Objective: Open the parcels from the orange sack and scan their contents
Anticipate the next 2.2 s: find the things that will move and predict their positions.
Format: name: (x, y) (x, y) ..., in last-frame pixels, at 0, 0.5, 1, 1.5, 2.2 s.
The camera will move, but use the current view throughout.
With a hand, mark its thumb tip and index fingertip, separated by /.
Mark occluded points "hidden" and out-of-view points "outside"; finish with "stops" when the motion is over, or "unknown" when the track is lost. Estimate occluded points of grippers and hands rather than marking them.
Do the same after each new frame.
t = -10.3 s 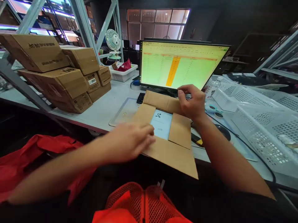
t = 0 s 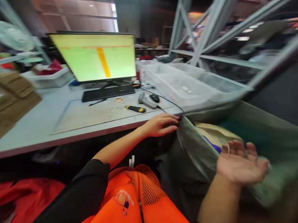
left hand: (174, 129)/(177, 125) (86, 103)/(88, 107) (126, 85)/(127, 87) (136, 91)/(136, 90) (132, 90)/(127, 89)
right hand: (257, 157)/(244, 136) (151, 97)/(153, 94) (154, 98)/(154, 95) stops

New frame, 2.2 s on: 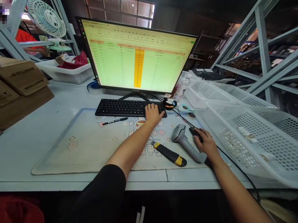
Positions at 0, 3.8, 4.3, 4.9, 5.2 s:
taped cardboard parcel: hidden outside outside (116, 143) (116, 155)
gray barcode scanner: (187, 142) (187, 142) (187, 142) (181, 139) (187, 211)
right hand: (194, 135)/(194, 128) (61, 169)/(74, 155) (169, 152)/(171, 139) (176, 140)/(182, 136) (184, 197)/(175, 173)

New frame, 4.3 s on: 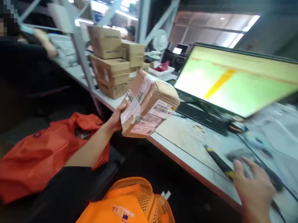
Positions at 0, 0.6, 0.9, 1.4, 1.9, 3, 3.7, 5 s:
taped cardboard parcel: (149, 104) (185, 128) (195, 132) (188, 128) (183, 125) (184, 125) (185, 127) (177, 129)
gray barcode scanner: (242, 160) (249, 163) (252, 194) (254, 165) (261, 163) (277, 164) stops
yellow and black utility knife: (220, 162) (220, 162) (220, 162) (220, 162) (220, 162) (220, 162) (220, 162) (220, 154)
left hand: (126, 104)/(134, 105) (177, 111)/(169, 109) (183, 146)/(186, 128) (178, 138)/(180, 131) (172, 128)/(170, 125) (171, 126)/(171, 125) (175, 114)/(173, 117) (176, 110)/(171, 111)
right hand: (235, 159)/(237, 153) (237, 162)/(246, 164) (239, 198)/(233, 179) (236, 172)/(238, 166) (240, 145)/(246, 151) (213, 130)/(213, 125) (211, 129)/(212, 124) (211, 141)/(201, 132)

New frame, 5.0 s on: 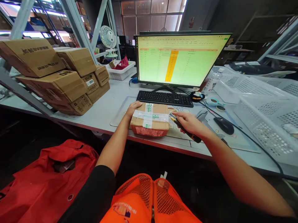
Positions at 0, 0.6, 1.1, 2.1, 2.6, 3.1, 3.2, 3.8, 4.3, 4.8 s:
taped cardboard parcel: (150, 120) (143, 116) (145, 121) (141, 120) (143, 123) (142, 121) (141, 121) (144, 122) (145, 122) (149, 123)
yellow and black utility knife: (185, 127) (185, 139) (177, 137) (175, 111) (131, 111) (179, 116) (175, 122) hidden hidden hidden
left hand: (143, 103)/(140, 106) (133, 124)/(127, 116) (139, 129)/(138, 114) (151, 128)/(140, 123) (149, 127)/(140, 122) (151, 130)/(141, 124) (150, 130)/(140, 124) (144, 131)/(140, 123) (144, 134)/(139, 129) (135, 125)/(138, 121)
right hand: (177, 118)/(169, 114) (180, 126)/(178, 122) (167, 127)/(167, 119) (163, 114)/(161, 108) (136, 112)/(132, 114) (179, 118)/(175, 115) (176, 121)/(173, 117) (138, 116)/(135, 107) (141, 100)/(145, 104) (141, 104)/(145, 110)

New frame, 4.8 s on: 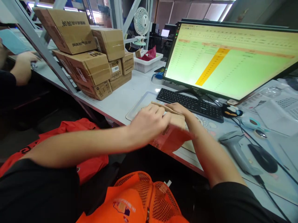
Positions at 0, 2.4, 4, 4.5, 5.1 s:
taped cardboard parcel: (169, 129) (168, 114) hidden hidden hidden
left hand: (157, 129)/(160, 125) (147, 98)/(144, 98) unknown
right hand: (163, 104)/(165, 111) (192, 114)/(195, 116) unknown

